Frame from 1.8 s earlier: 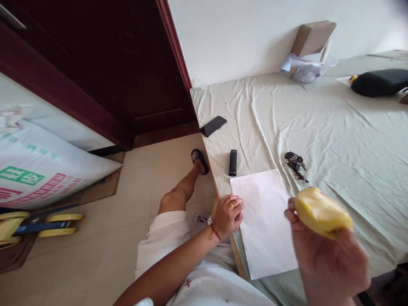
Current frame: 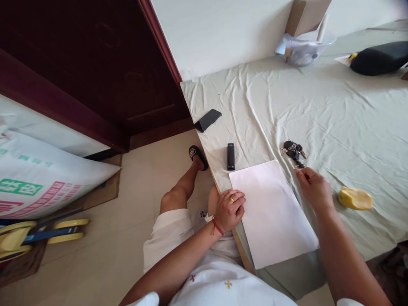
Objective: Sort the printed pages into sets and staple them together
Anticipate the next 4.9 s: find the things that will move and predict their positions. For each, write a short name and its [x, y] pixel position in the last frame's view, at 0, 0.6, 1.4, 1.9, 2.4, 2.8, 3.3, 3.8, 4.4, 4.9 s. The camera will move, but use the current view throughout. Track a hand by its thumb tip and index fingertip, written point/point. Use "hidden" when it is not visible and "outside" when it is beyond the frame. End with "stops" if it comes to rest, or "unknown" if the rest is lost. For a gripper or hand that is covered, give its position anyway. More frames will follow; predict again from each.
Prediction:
stack of white printed pages: [272, 213] [268, 208] [266, 202] [265, 202] [265, 202] [263, 199] [265, 198] [264, 199] [263, 198] [261, 203]
left hand: [241, 204]/[247, 202] [241, 203]/[245, 197] [227, 181]/[230, 177] [233, 176]/[232, 178] [231, 180]/[237, 174] [238, 196]/[244, 187] [231, 174]/[231, 171] [232, 176]/[233, 172] [233, 176]/[233, 178] [231, 179]/[234, 179]
right hand: [295, 171]/[298, 180] [282, 176]/[286, 178] [303, 182]/[296, 183] unknown

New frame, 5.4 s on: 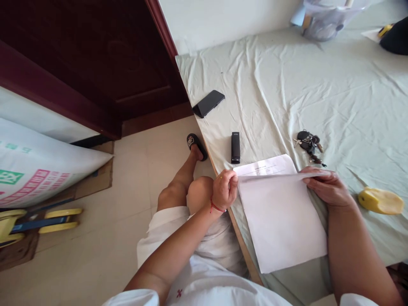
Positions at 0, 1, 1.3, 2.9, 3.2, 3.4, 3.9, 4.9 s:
left hand: [233, 177]/[237, 174] [236, 170]/[238, 172] [236, 170]/[238, 172] [237, 181]/[239, 179] [226, 170]/[234, 167] [225, 168]/[233, 164] [231, 168]/[234, 167] [243, 181]/[247, 184]

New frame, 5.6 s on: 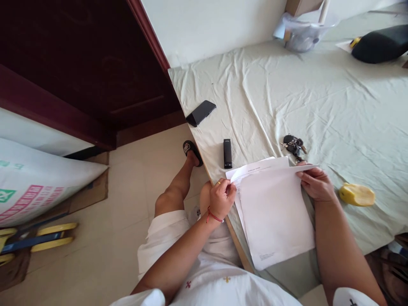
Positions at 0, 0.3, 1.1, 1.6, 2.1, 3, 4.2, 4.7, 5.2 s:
left hand: [232, 182]/[231, 191] [231, 183]/[233, 183] [234, 186]/[240, 185] [228, 183]/[229, 177] [228, 184]/[234, 182] [230, 184]/[237, 180] [239, 190]/[246, 190] [224, 183]/[228, 179] [226, 184]/[234, 181]
right hand: [296, 173]/[298, 169] [322, 183]/[311, 179] [304, 176]/[302, 173] [287, 172]/[288, 169] [303, 172]/[305, 170] [332, 179]/[324, 183] [305, 172]/[300, 173] [282, 169]/[283, 176] [281, 169]/[282, 176]

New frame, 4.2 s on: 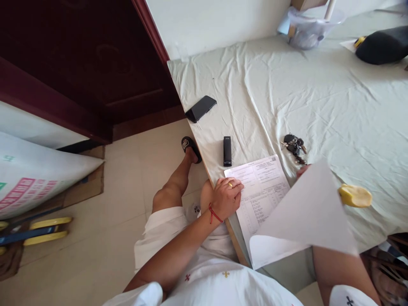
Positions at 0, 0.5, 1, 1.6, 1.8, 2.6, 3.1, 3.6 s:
stack of white printed pages: [271, 212] [269, 210] [269, 209] [268, 209] [268, 209] [270, 211] [268, 208] [297, 191]
left hand: [238, 189]/[246, 189] [224, 181]/[228, 177] [225, 183]/[233, 180] [229, 182]/[234, 179] [229, 182]/[235, 180] [229, 182]/[235, 182] [233, 179]/[222, 167] [247, 186]/[247, 161]
right hand: [305, 172]/[300, 174] [282, 169]/[283, 176] [281, 169]/[282, 176] [278, 169]/[284, 177] [278, 169]/[282, 176] [277, 182]/[290, 188] [287, 187]/[284, 188] [325, 195]/[303, 180]

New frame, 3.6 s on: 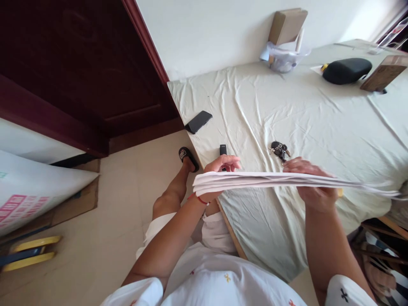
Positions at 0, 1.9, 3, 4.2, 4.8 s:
stack of white printed pages: [277, 181] [261, 213] [253, 207] [251, 206] [255, 204]
right hand: [296, 182]/[283, 175] [232, 170]/[236, 176] [267, 175]/[264, 176] [259, 174]/[258, 179] [263, 173]/[262, 179]

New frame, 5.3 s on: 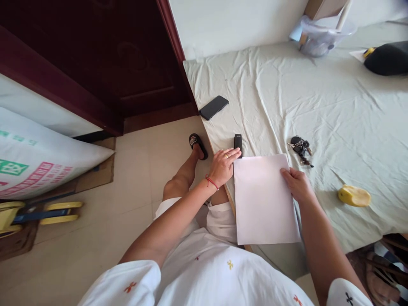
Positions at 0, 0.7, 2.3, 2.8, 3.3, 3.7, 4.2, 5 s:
stack of white printed pages: [261, 203] [253, 208] [256, 212] [249, 214] [246, 209] [255, 208] [254, 213] [244, 218]
left hand: [232, 162]/[243, 156] [236, 212]/[239, 211] [226, 210]/[230, 206] [227, 211]/[230, 205] [222, 209]/[224, 201] [228, 210]/[228, 202] [224, 211]/[226, 205] [223, 210]/[226, 207]

